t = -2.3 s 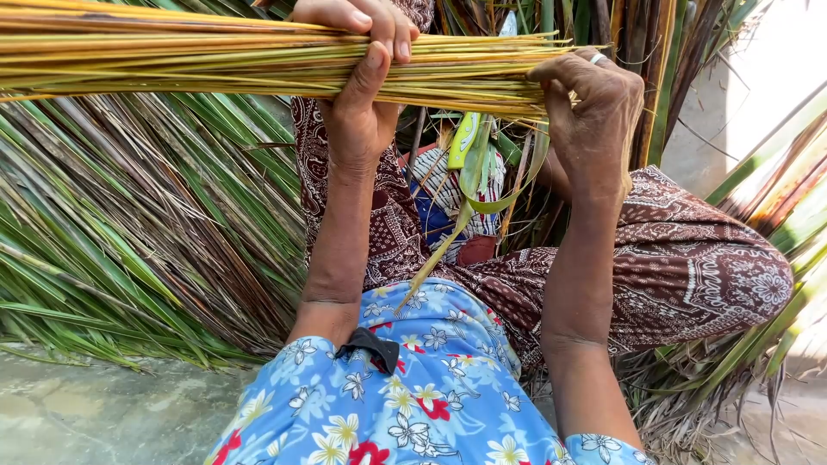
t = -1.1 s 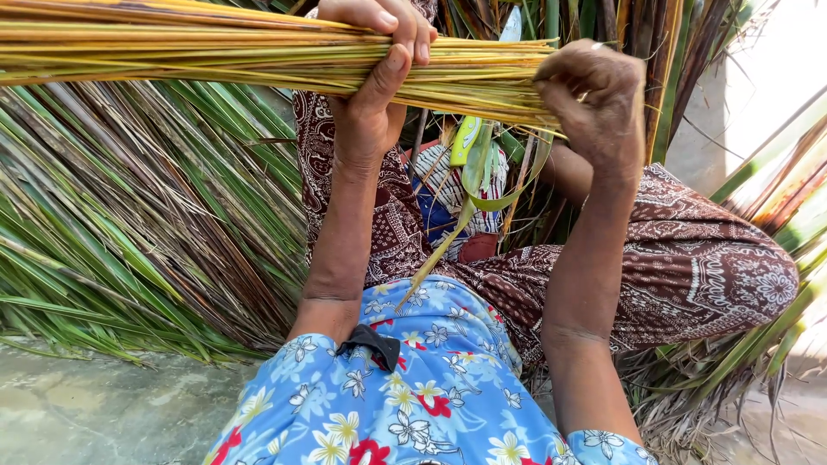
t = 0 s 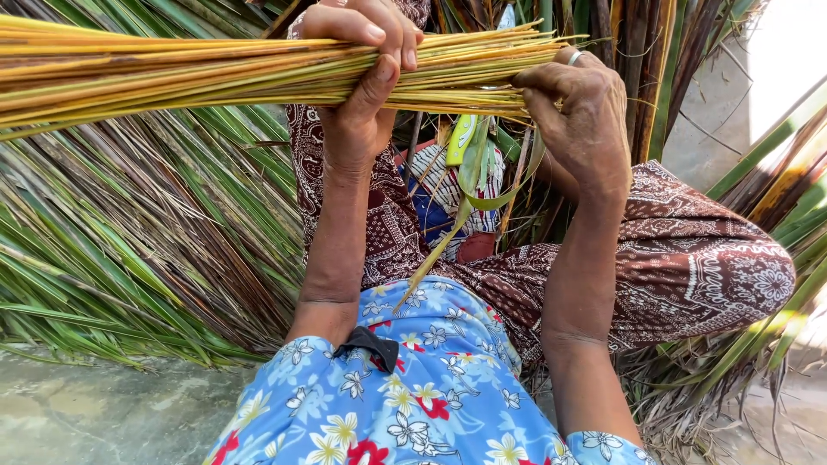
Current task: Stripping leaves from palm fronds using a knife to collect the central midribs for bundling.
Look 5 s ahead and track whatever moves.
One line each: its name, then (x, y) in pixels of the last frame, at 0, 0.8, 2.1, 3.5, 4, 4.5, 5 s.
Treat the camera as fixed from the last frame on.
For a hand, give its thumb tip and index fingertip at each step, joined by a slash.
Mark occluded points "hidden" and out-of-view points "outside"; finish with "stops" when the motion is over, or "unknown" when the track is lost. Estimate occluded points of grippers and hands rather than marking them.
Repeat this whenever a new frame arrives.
left hand: (395, 58)/(373, 44) (399, 57)/(374, 39) (392, 57)/(367, 41) (385, 53)/(359, 35) (392, 75)/(369, 55) (383, 67)/(358, 51) (386, 64)/(366, 51)
right hand: (525, 85)/(518, 78) (582, 92)/(588, 88) (515, 82)/(519, 62) (585, 59)/(582, 69) (616, 51)/(603, 53) (532, 89)/(516, 82) (516, 83)/(503, 78)

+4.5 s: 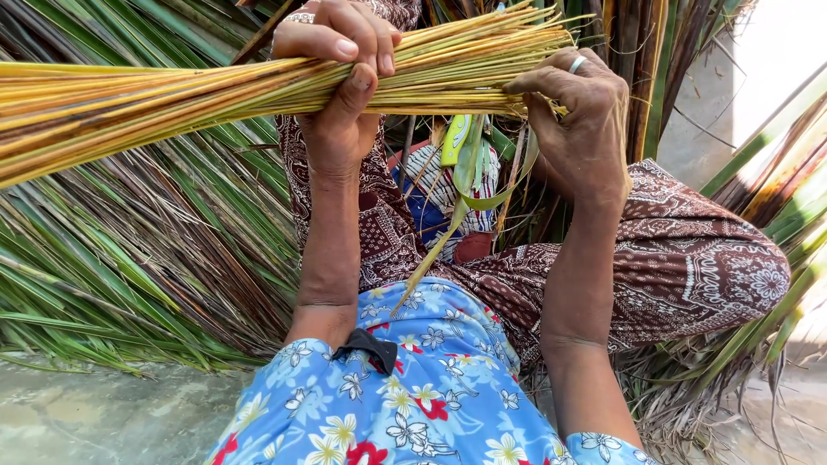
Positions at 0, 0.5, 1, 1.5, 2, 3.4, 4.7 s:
bundle of yellow palm midribs: (278, 88) (279, 87) (279, 86) (278, 74) (292, 76) (291, 31) (284, 26)
left hand: (369, 72)/(344, 56) (373, 69)/(352, 56) (385, 73)/(363, 59) (384, 59)/(362, 44) (385, 61)/(359, 45) (372, 9)/(378, 31) (364, 9)/(380, 15)
right hand: (524, 89)/(508, 82) (509, 83)/(495, 78) (480, 92)/(481, 87) (487, 80)/(491, 80) (567, 68)/(572, 61) (724, 50)/(677, 0) (605, 34)/outside

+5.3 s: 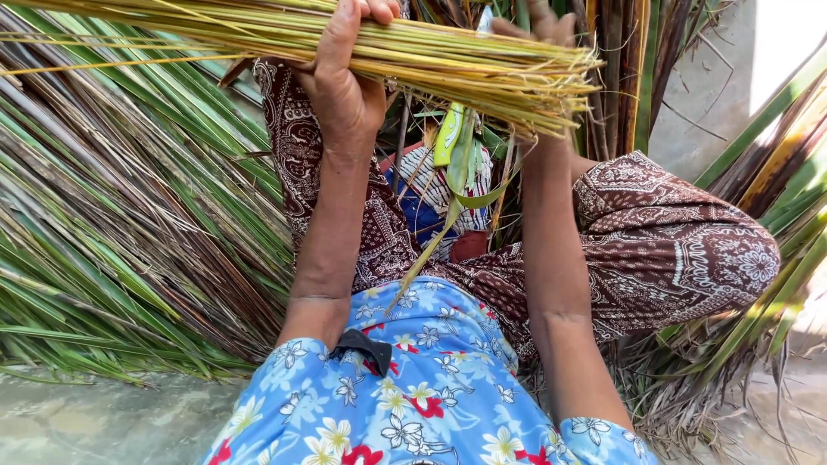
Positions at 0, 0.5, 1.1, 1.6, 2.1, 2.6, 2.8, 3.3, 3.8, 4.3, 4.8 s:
bundle of yellow palm midribs: (278, 28) (272, 26) (266, 25) stops
left hand: (356, 8)/(368, 18) (352, 0)/(359, 15) outside/(350, 5) outside/(350, 7) (342, 0)/(358, 14) (339, 7)/(349, 5) (337, 5)/(347, 3) (342, 9)/(350, 1) (336, 10)/outside (335, 6)/outside (341, 6)/outside
right hand: (575, 22)/outside (519, 58)/(532, 52) (482, 85)/(486, 81) (498, 55)/(501, 48) (503, 57)/(506, 66) (498, 85)/(493, 90) (489, 81)/(483, 75) (483, 70)/(489, 69) (472, 93)/(471, 99) (513, 89)/(515, 92) (565, 64)/(580, 56)

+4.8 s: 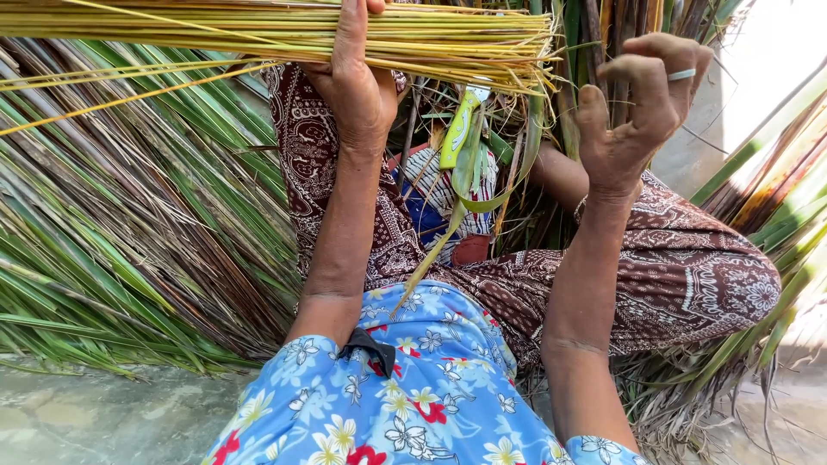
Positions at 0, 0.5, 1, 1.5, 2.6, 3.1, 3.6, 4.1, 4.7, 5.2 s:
bundle of yellow palm midribs: (278, 27) (281, 27) (279, 25) (283, 28) (281, 32) (277, 30) (283, 35) (286, 35) stops
left hand: (362, 7)/outside (364, 7)/(366, 2) (358, 7)/outside (362, 4)/(363, 10) (359, 9)/(364, 9) (361, 13)/(365, 9) (376, 22)/(366, 11) (383, 23)/(376, 13) stops
right hand: (590, 81)/(605, 72) (499, 76)/(520, 73) (531, 72)/(543, 79) (507, 81)/(536, 42) (509, 85)/(494, 78) (509, 82)/(496, 83) (506, 85)/(526, 54) (514, 81)/(528, 79) (544, 70)/(555, 74) (545, 63)/(549, 71)

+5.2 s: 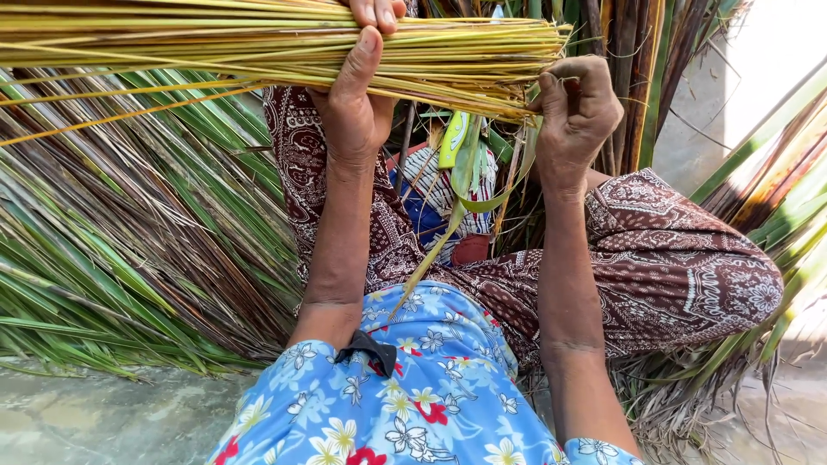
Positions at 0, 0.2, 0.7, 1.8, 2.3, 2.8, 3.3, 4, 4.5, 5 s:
bundle of yellow palm midribs: (284, 43) (285, 43) (284, 47) (289, 49) (300, 50) (301, 63) (380, 41) (239, 47) (253, 103) (255, 125)
left hand: (377, 33)/(374, 22) (383, 30)/(378, 23) (389, 37)/(382, 28) (398, 42)/(383, 33) (407, 54)/(390, 40) (448, 112)/(429, 45) (409, 45)/outside (280, 5)/(296, 57) (311, 84)/(283, 78) (339, 150)/(333, 142)
right hand: (545, 66)/(548, 74) (546, 65)/(549, 77) (537, 87)/(507, 79) (527, 82)/(538, 84) (573, 93)/(599, 53) (441, 109)/(469, 105) (501, 63)/(514, 90) (567, 97)/(628, 2) (563, 56)/(550, 42) (509, 96)/(510, 97)

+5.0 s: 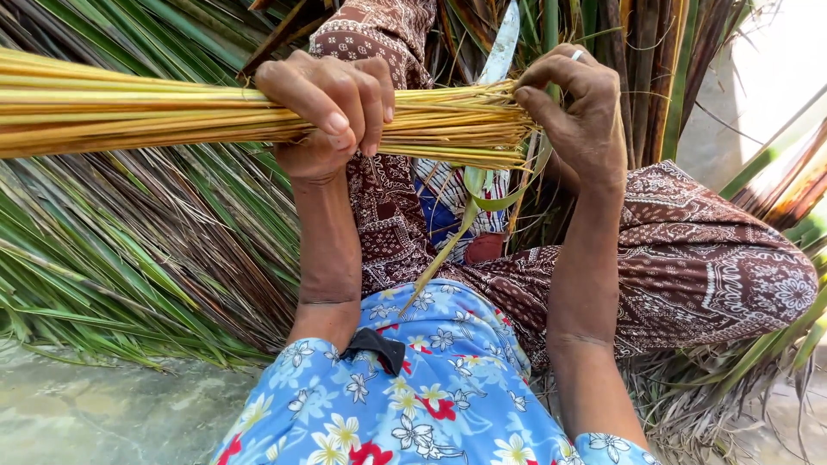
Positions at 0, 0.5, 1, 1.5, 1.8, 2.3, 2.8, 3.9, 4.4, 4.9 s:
bundle of yellow palm midribs: (265, 115) (268, 126) (267, 114) (278, 119) (311, 56) (333, 39) (303, 41) (295, 74) (292, 74) (307, 73)
left hand: (345, 139)/(339, 131) (337, 162)/(332, 155) (324, 142)/(322, 140) (380, 146)/(386, 146) (414, 95)/(406, 53) (394, 26)/(409, 62) (350, 9)/(361, 41) (387, 44)/(362, 36) (390, 42)/(362, 36) (378, 43)/(350, 38)
right hand: (519, 88)/(519, 89) (540, 90)/(541, 85) (637, 36)/(619, 11) (407, 150)/(445, 44) (444, 111)/(468, 117) (476, 100)/(488, 69) (580, 72)/(590, 71) (527, 94)/(521, 94) (499, 85)/(516, 95) (593, 60)/(607, 61)

